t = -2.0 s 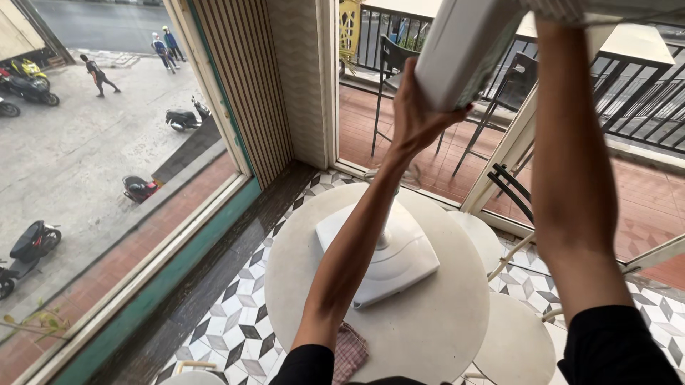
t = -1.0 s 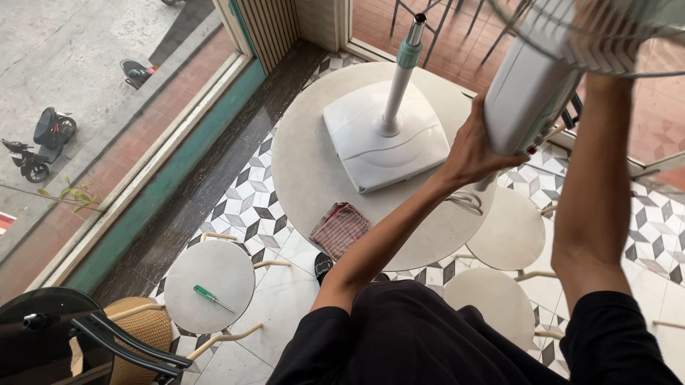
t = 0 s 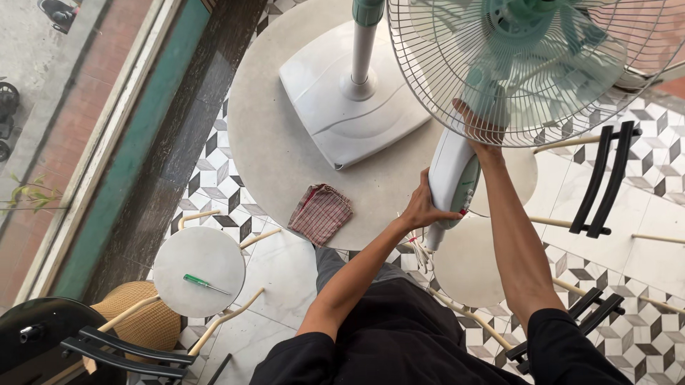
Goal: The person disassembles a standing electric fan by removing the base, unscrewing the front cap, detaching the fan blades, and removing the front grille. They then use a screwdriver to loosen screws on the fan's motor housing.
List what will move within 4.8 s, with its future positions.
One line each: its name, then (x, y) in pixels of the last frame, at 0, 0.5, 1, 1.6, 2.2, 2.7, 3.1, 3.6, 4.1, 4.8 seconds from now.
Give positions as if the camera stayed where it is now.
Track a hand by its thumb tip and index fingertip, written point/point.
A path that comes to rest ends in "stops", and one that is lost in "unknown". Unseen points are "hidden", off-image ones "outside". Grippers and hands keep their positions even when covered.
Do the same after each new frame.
fan head with wire grille and white control column: (498, 75) outside outside outside outside outside outside (534, 201) stops
white fan pole with green collar: (364, 37) (364, 37) (364, 37) outside outside outside outside outside outside outside
white square fan base: (355, 94) (355, 94) (355, 94) outside outside outside outside outside (431, 245) (431, 245)
black blade cap: hidden outside outside outside hidden hidden hidden (543, 220) stops
translucent green fan blades: (519, 21) outside outside outside outside outside outside (536, 213) stops
left hand: (459, 217)/(433, 166) (451, 98)/(424, 65) (409, 25)/(389, 20) outside outside outside outside outside outside (366, 17)/outside
right hand: (455, 104)/(481, 95) outside (460, 17)/(485, 15) (462, 17)/(479, 22) outside outside outside outside outside outside

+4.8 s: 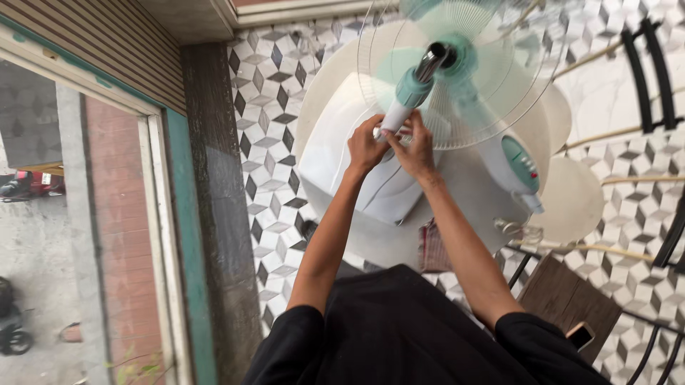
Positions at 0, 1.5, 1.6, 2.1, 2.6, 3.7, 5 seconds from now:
fan head with wire grille and white control column: (466, 91) (466, 91) (466, 91) (466, 91) (466, 91) (466, 91) (570, 160)
white fan pole with green collar: (407, 98) (658, 313) (676, 316) outside (624, 324) (634, 313) (622, 343)
white square fan base: (372, 150) (372, 150) (372, 150) (372, 150) (372, 150) (372, 150) (556, 257)
left hand: (396, 136)/(387, 119) (545, 192)/(544, 161) (554, 186)/(561, 162) (595, 172)/(604, 136) (608, 282)/(636, 289) (584, 290)/(605, 305) (597, 211)/(584, 187)
right hand: (383, 130)/(399, 108) (592, 285)/(599, 282) (605, 277)/(612, 276) (655, 314)/(672, 327) (561, 316)/(575, 332) (578, 311)/(592, 322) (538, 291)/(511, 295)

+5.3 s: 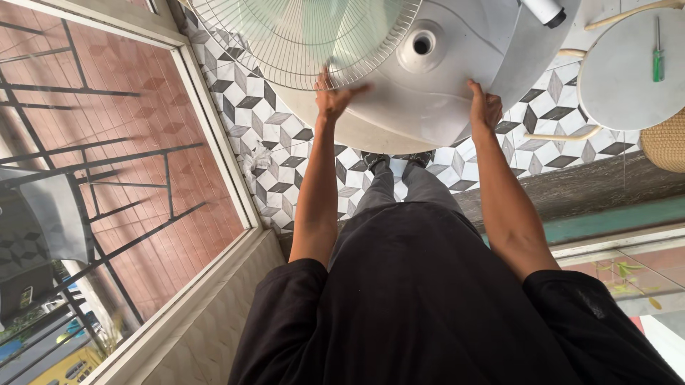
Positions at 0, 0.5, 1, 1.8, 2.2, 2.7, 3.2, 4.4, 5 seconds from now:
fan head with wire grille and white control column: (308, 27) (308, 26) (316, 22) (312, 11) stops
white square fan base: (424, 51) (427, 72) (463, 95) (475, 102) (472, 106) (485, 113) (474, 132) (343, 195) (326, 190)
left hand: (371, 90)/(327, 58) (334, 71)/(336, 62) (341, 79)/(341, 69) (387, 87)/(377, 93) (412, 85)/(382, 94) (421, 112)/(402, 132) (414, 168)/(413, 179) (348, 243)/(360, 239) (333, 231)/(335, 230)
right hand: (470, 82)/(477, 111) (483, 100)/(484, 122) (523, 112)/(524, 128) (538, 119)/(530, 129) (536, 121)/(535, 120) (565, 103)/(557, 126) (552, 95)/(543, 107) (331, 161)/(343, 154) (317, 161)/(321, 154)

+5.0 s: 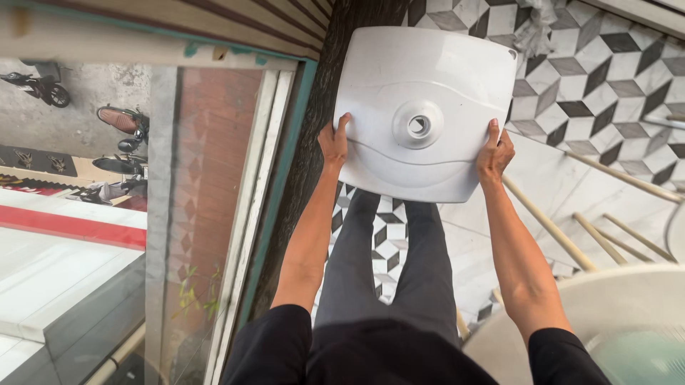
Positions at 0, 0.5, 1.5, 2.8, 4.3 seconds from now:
white square fan base: (420, 120) (465, 115) (454, 100) outside outside
left hand: (348, 115)/(341, 116) (386, 111)/(380, 124) (384, 91)/(380, 103) (330, 103)/(319, 52) outside
right hand: (498, 121)/(490, 127) (559, 120)/(552, 127) (530, 104)/(538, 116) (553, 157)/(581, 143) outside

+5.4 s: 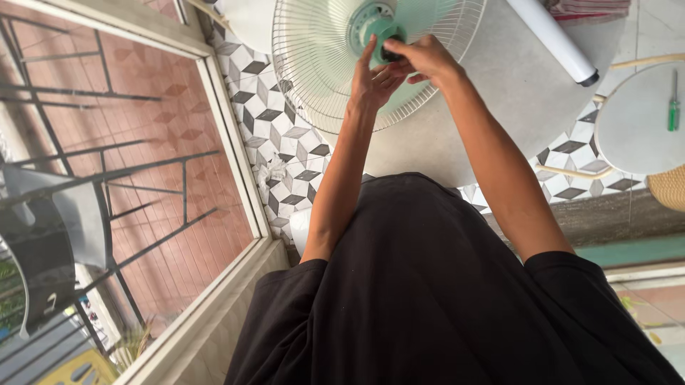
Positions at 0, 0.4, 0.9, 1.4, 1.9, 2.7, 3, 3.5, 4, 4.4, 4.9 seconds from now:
black blade cap: (392, 47) (399, 47) (396, 46) (406, 41) (418, 39) (417, 35) (414, 35) (414, 35) (419, 35) (415, 36) (416, 41)
translucent green fan blades: (381, 37) (388, 37) (385, 35) (396, 31) (405, 30) (404, 24) (402, 24) (402, 22) (408, 24) stops
left hand: (371, 39)/(391, 62) (377, 39)/(395, 61) (375, 40)/(391, 64) (382, 33)/(401, 58) (390, 35)/(403, 60) (389, 31)/(406, 58) (388, 30)/(404, 57) (390, 28)/(404, 56) (392, 28)/(408, 55) stops
right hand: (387, 44)/(394, 58) (388, 60)/(415, 43) (407, 50)/(418, 58) (399, 56)/(422, 44) (413, 54)/(432, 20) (413, 56)/(427, 21) (410, 59)/(423, 19) (415, 57)/(423, 19) (408, 53)/(428, 21) (405, 52)/(426, 18) (409, 60)/(422, 23)

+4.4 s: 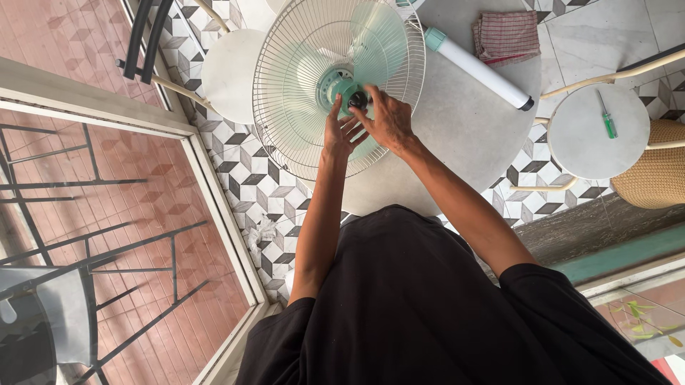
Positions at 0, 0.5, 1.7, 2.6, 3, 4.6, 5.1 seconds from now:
black blade cap: (358, 101) (357, 105) (357, 104) (370, 98) (424, 125) (425, 139) (425, 139)
right hand: (352, 113)/(364, 86) (357, 119)/(361, 90) (356, 121)/(368, 93) (370, 92)/(375, 103) (415, 129)/(433, 119) (349, 117)/(351, 78) (355, 114)/(362, 78)

